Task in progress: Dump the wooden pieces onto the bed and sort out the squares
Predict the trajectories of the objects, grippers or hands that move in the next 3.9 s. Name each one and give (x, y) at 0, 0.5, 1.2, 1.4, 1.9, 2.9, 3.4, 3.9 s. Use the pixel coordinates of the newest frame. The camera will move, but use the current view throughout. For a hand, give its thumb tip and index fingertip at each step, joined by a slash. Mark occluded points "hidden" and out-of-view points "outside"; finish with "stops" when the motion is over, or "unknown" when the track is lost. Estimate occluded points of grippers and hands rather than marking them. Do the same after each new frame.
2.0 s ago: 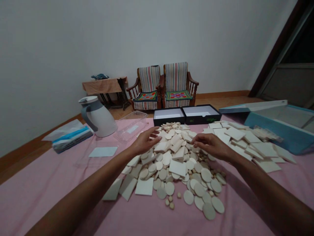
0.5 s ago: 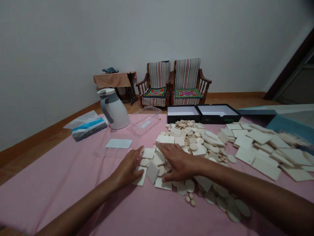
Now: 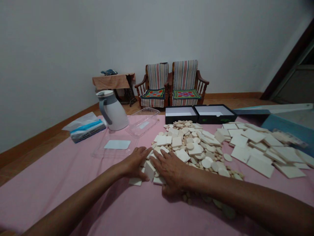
handful of mixed wooden pieces: (152, 167) (151, 163) (176, 143) (194, 135) (189, 138) hidden hidden hidden
left hand: (146, 181)/(152, 150) (149, 176)/(153, 156) (181, 152)/(181, 137) (197, 144)/(197, 130) (170, 140)/(172, 128) (169, 142)/(165, 138) (196, 135)/(190, 128) (191, 127)/(189, 122)
right hand: (163, 191)/(150, 158) (158, 166)/(154, 159) (186, 144)/(177, 137) (203, 136)/(194, 130) (213, 138)/(205, 131) (214, 152)/(208, 146) (216, 152)/(209, 146) (216, 150)/(211, 148)

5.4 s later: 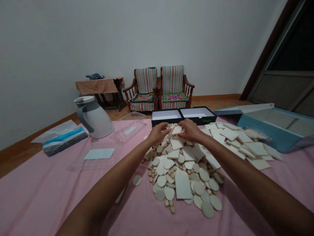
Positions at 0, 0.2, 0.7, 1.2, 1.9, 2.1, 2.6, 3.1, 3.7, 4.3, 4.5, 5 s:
flat wooden square tile: (120, 196) (120, 196) (120, 196) (120, 196) (120, 191) (119, 193) (164, 144) (188, 138) (199, 141) (225, 141) (233, 132) hidden
left hand: (170, 130)/(169, 128) (156, 143)/(155, 142) (153, 149)/(149, 148) (166, 130)/(161, 130) (117, 200)/(127, 179) (115, 207)/(128, 184) (165, 153)/(163, 137) (190, 143)/(188, 137) (202, 139)/(195, 145) (185, 150)/(188, 144) stops
right hand: (180, 134)/(179, 126) (188, 134)/(186, 127) (208, 141)/(206, 139) (203, 146)/(200, 140) (204, 146)/(201, 143) (204, 146)/(202, 143) (222, 135)/(219, 133) (206, 138)/(202, 135) (206, 148)/(199, 146) (232, 151)/(222, 141) (230, 135)/(226, 125) (195, 132)/(188, 128)

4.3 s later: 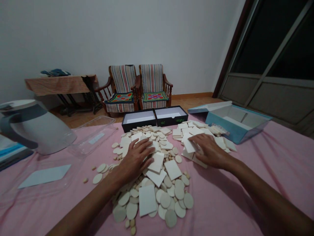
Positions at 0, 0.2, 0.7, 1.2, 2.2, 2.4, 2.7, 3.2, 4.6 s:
flat wooden square tile: (190, 144) (198, 134) hidden hidden hidden hidden hidden hidden hidden
small wooden square tile: hidden hidden hidden hidden (169, 125) (192, 121) hidden hidden hidden
left hand: (152, 158)/(156, 151) (151, 159)/(155, 152) (151, 160)/(154, 152) (149, 158)/(152, 152) (142, 164)/(147, 158) (143, 164)/(147, 158) (143, 163)/(148, 157) (143, 164)/(148, 157) (140, 161)/(143, 152)
right hand: (197, 152)/(189, 143) (196, 136)/(193, 126) (167, 134)/(161, 131) (191, 127)/(191, 120) (171, 131)/(167, 123) (191, 126)/(190, 116) (181, 137)/(178, 134) (172, 145)/(172, 140) (166, 144)/(162, 142)

